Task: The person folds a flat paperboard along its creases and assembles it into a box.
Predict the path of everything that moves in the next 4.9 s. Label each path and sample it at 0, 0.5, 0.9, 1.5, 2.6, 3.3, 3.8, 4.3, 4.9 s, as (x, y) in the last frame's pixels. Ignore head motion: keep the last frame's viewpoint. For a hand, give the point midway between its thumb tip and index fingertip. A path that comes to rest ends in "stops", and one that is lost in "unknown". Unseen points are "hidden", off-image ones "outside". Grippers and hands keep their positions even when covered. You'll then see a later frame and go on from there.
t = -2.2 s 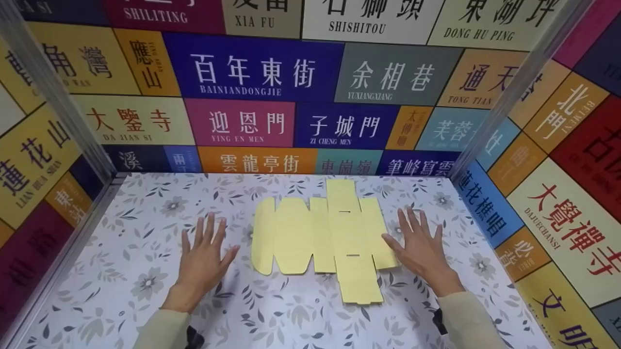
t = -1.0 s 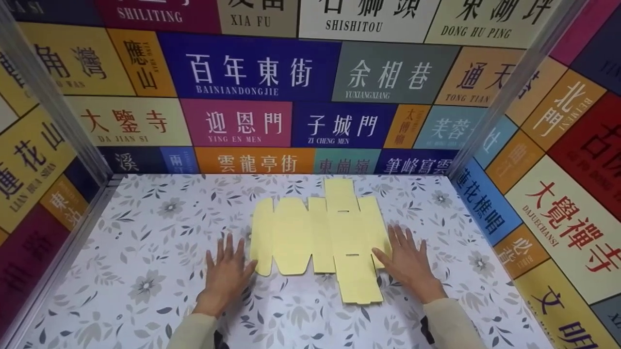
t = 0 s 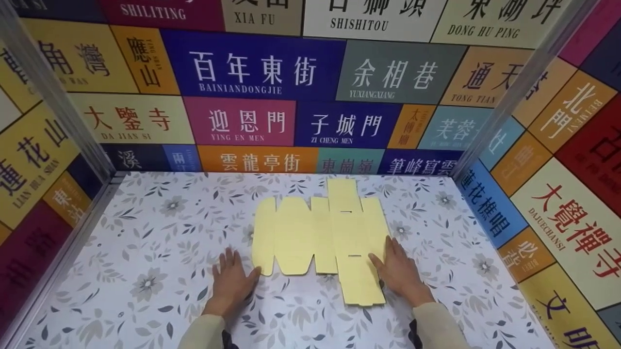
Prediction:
yellow paperboard box blank: (322, 238) (322, 237) (322, 237) (325, 239) (327, 238) (328, 233) (324, 226) (319, 222) (310, 224)
left hand: (253, 254) (260, 253) (263, 254) (266, 250) (271, 266) (287, 279) (301, 287) (318, 292) (329, 297)
right hand: (386, 240) (386, 242) (388, 241) (395, 236) (396, 213) (386, 190) (372, 181) (363, 176) (344, 176)

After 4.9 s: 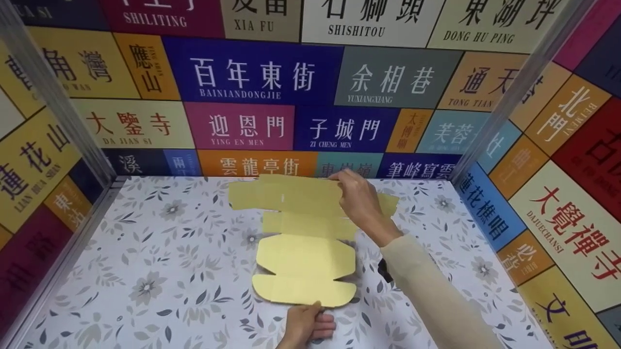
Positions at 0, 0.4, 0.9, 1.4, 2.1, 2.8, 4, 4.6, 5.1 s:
yellow paperboard box blank: (309, 227) (306, 229) (306, 229) (307, 231) (307, 233) (306, 241) stops
left hand: (328, 301) (329, 300) (328, 299) (328, 302) (302, 250) (304, 259) (305, 250) stops
right hand: (342, 180) (337, 183) (336, 183) (338, 183) (337, 184) (338, 194) (338, 201) (334, 212) (334, 211)

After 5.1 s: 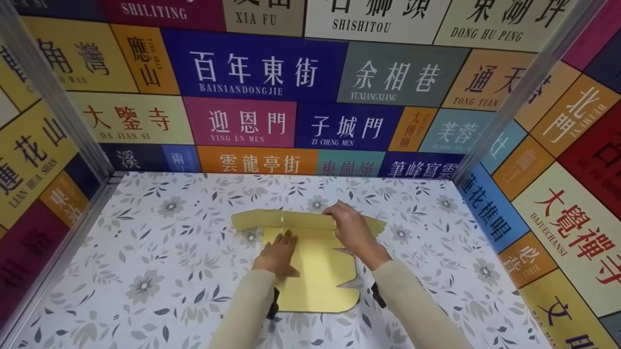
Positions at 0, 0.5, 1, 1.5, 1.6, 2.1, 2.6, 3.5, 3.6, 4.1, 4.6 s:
left hand: (304, 249) (304, 250) (304, 251) (304, 250) (305, 251) (304, 261) (294, 226) unknown
right hand: (335, 211) (334, 219) (329, 225) (323, 217) stops

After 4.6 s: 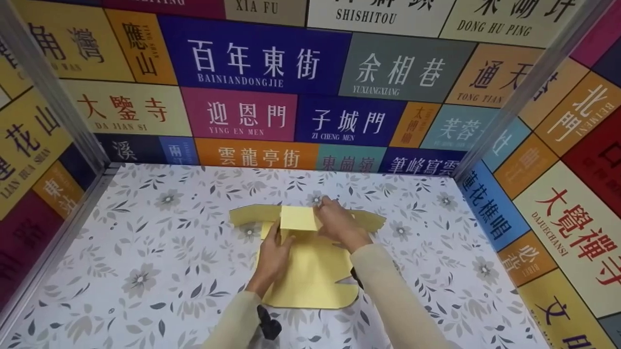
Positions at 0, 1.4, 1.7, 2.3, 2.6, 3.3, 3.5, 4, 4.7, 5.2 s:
left hand: (292, 221) (270, 227) (270, 227) (278, 226) (284, 228) (284, 226) stops

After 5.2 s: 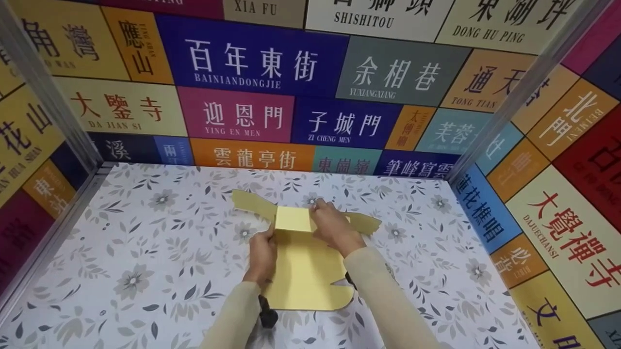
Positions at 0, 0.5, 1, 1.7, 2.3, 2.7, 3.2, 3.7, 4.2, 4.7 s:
left hand: (281, 225) (283, 225) (281, 228) (249, 228) (243, 225) (244, 231) (254, 240) (259, 242) (260, 244) (266, 248)

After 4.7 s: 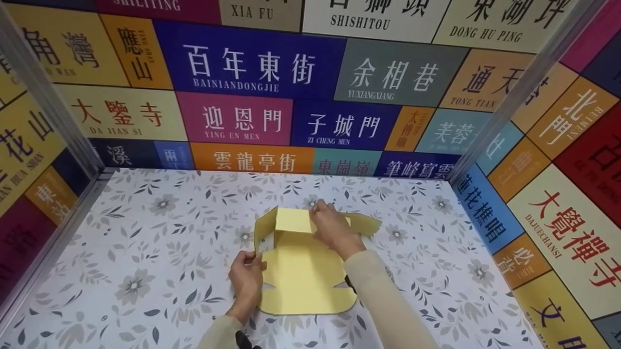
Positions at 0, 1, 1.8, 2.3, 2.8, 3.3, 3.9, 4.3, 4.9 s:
left hand: (266, 252) (280, 254) (277, 226) (284, 229) (287, 226) (289, 227) (288, 224) (286, 222) (284, 227)

